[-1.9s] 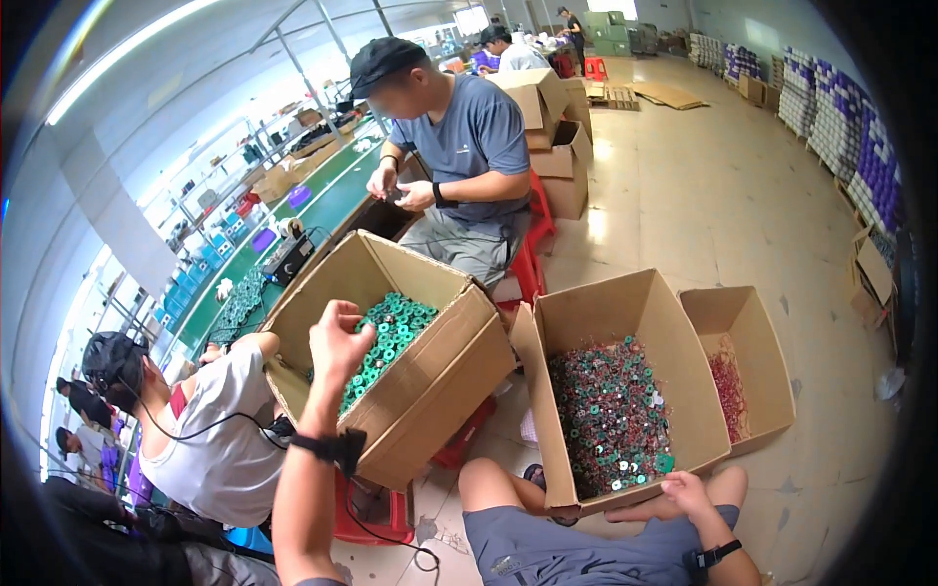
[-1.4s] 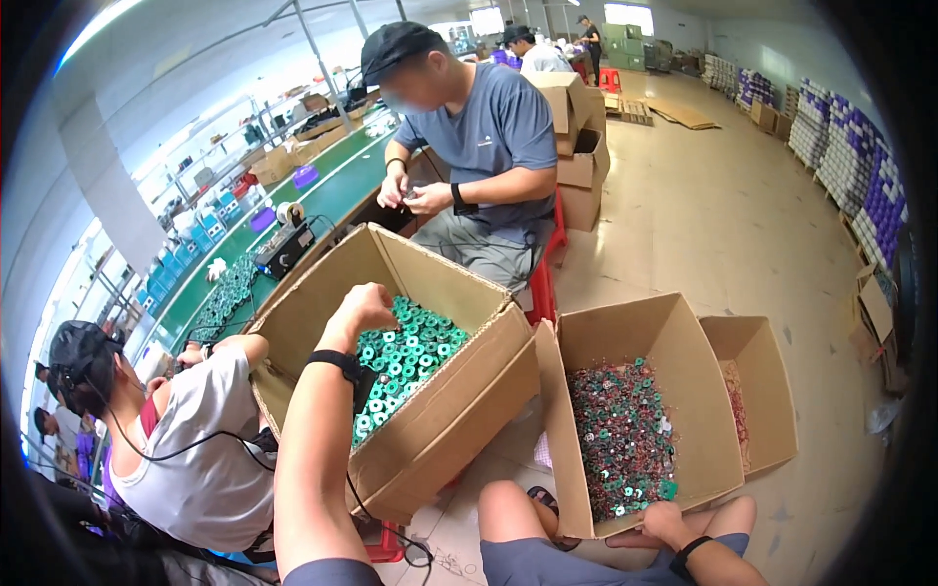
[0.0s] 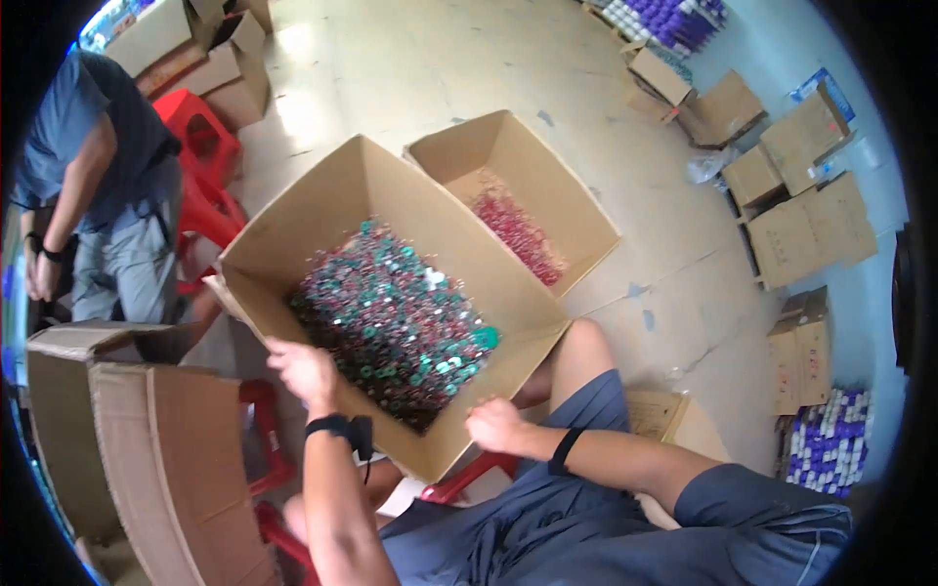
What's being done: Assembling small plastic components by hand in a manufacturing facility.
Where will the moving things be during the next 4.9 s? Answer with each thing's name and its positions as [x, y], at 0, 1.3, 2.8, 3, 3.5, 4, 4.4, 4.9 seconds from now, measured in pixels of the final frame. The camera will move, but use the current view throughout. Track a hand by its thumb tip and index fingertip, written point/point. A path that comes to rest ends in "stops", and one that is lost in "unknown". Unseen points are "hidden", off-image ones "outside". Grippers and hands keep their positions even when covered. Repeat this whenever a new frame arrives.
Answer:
green ring circuit board: hidden hidden [516, 416] [521, 441] [543, 498] [525, 505] [498, 499] hidden
red wire with white connector: hidden hidden hidden hidden hidden [549, 472] [510, 444] [481, 417]
left hand: [294, 355]/[260, 340] [297, 358]/[279, 352] [493, 442]/[471, 400] [515, 462]/[498, 426] [529, 497]/[520, 471] [534, 515]/[514, 483] [512, 507]/[492, 486] [483, 509]/[454, 492]
right hand: [482, 435]/[484, 434] [457, 363]/[453, 353] [552, 396]/[523, 367] [574, 428]/[541, 405] [599, 495]/[577, 500] [557, 493]/[556, 486] [575, 452]/[578, 428] [677, 524]/[698, 446]

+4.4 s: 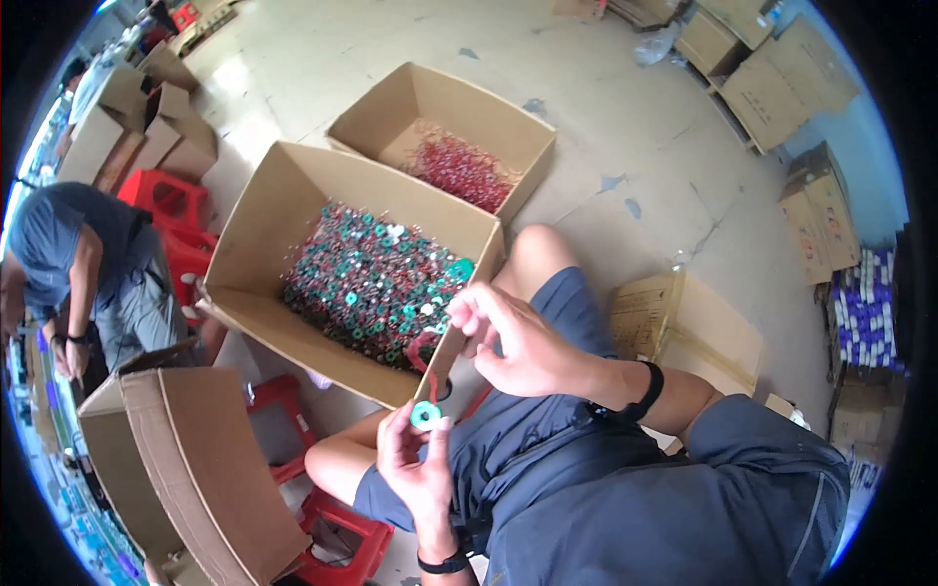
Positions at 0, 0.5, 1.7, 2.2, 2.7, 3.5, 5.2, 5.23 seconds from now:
red wire with white connector: [422, 359] [397, 341] hidden [435, 376] [472, 351] [495, 425] [472, 367] [452, 382]
left hand: [445, 422]/[414, 403] [424, 430]/[393, 418] [414, 439]/[387, 424] [446, 426]/[418, 410] [452, 427]/[422, 411] stops
right hand: [470, 351]/[454, 324] [458, 412]/[429, 299] [410, 398]/[413, 356] [435, 398]/[437, 403] [441, 405]/[447, 412] [442, 406]/[455, 403] [437, 399]/[438, 399] [437, 399]/[438, 399]

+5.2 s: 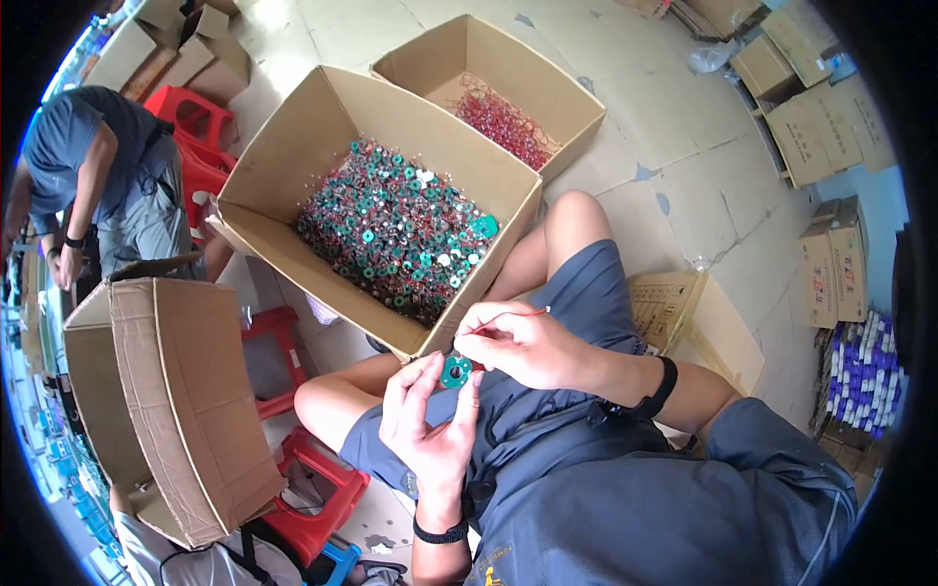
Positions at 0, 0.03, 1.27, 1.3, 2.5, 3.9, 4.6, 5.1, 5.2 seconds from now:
green ring circuit board: [456, 372] [456, 371] [465, 358] [459, 362] [446, 347] [414, 347] [406, 362] [379, 387] [397, 379]
red wire with white connector: [506, 315] [481, 328] hidden hidden hidden hidden hidden [452, 253] [489, 207]
left hand: [476, 377]/[440, 354] [476, 377]/[441, 354] [476, 364]/[454, 352] [474, 362]/[452, 348] [471, 357]/[442, 346] [419, 349]/[389, 339] [421, 357]/[389, 347] [390, 386]/[368, 381] [407, 379]/[385, 371]
right hand: [462, 343]/[462, 345] [462, 343]/[461, 345] [458, 340]/[475, 335] [454, 339]/[474, 332] [448, 318]/[472, 318] [408, 314]/[432, 311] [406, 343]/[430, 337] [445, 251]/[458, 264] [480, 207]/[491, 219]

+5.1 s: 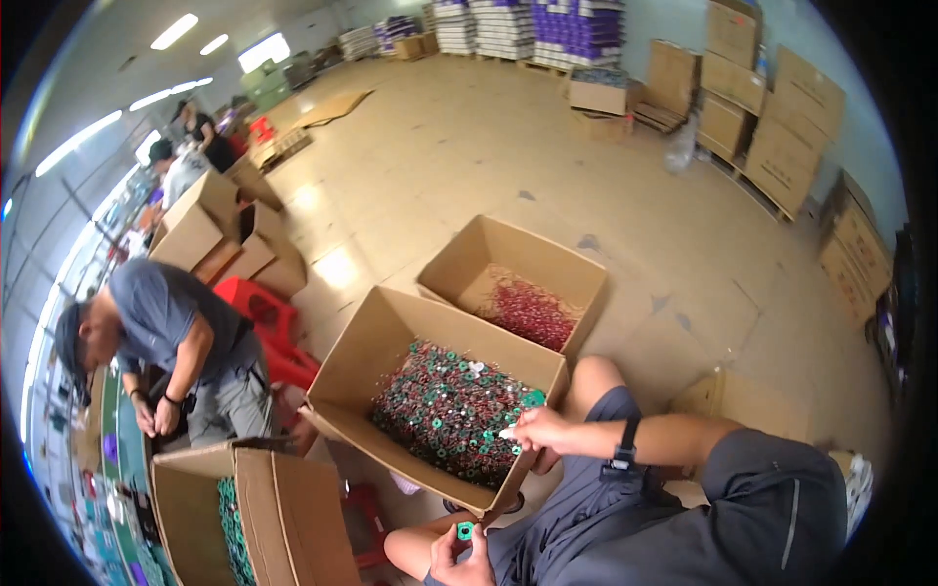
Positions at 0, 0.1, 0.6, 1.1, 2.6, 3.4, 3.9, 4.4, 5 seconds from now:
green ring circuit board: [465, 530] [477, 524] [458, 528] [223, 576] hidden hidden hidden hidden hidden
red wire with white connector: [510, 432] [534, 391] hidden hidden hidden hidden hidden hidden hidden
left hand: [472, 529]/[456, 527] [485, 523]/[468, 519] [466, 529]/[447, 523] [226, 574]/[219, 570] [184, 494]/[184, 496] [463, 468]/[452, 473] [479, 457]/[481, 462] [458, 440]/[456, 447] [486, 483]/[487, 480]
right hand: [504, 431]/[516, 440] [527, 393]/[537, 400] [507, 460]/[520, 444] [532, 463]/[531, 460] [548, 464]/[539, 461] [527, 483]/[528, 481] [538, 473]/[539, 470] [503, 479]/[506, 463] [500, 481]/[501, 477]

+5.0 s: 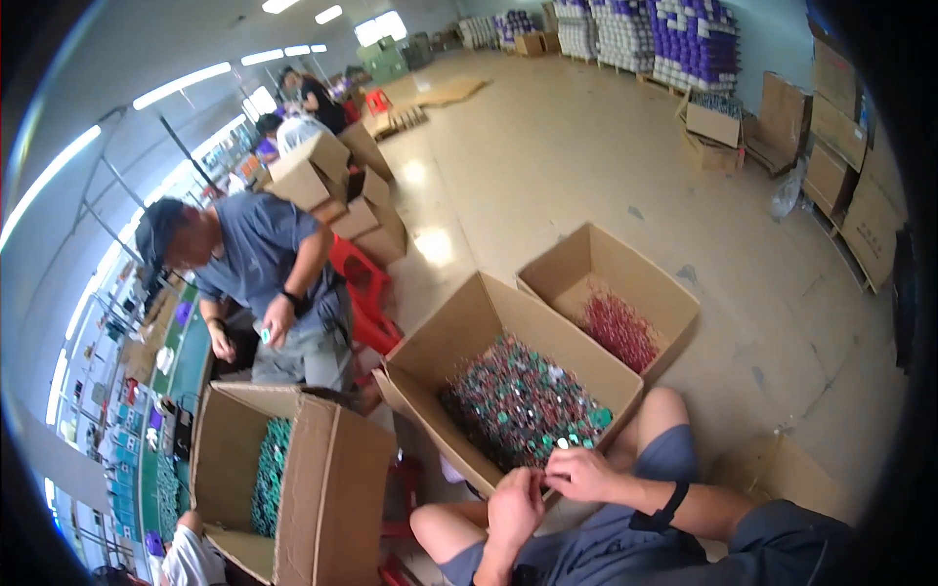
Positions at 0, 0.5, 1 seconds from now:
left hand: [537, 479]/[538, 476] [552, 498]/[535, 477] [533, 498]/[543, 486]

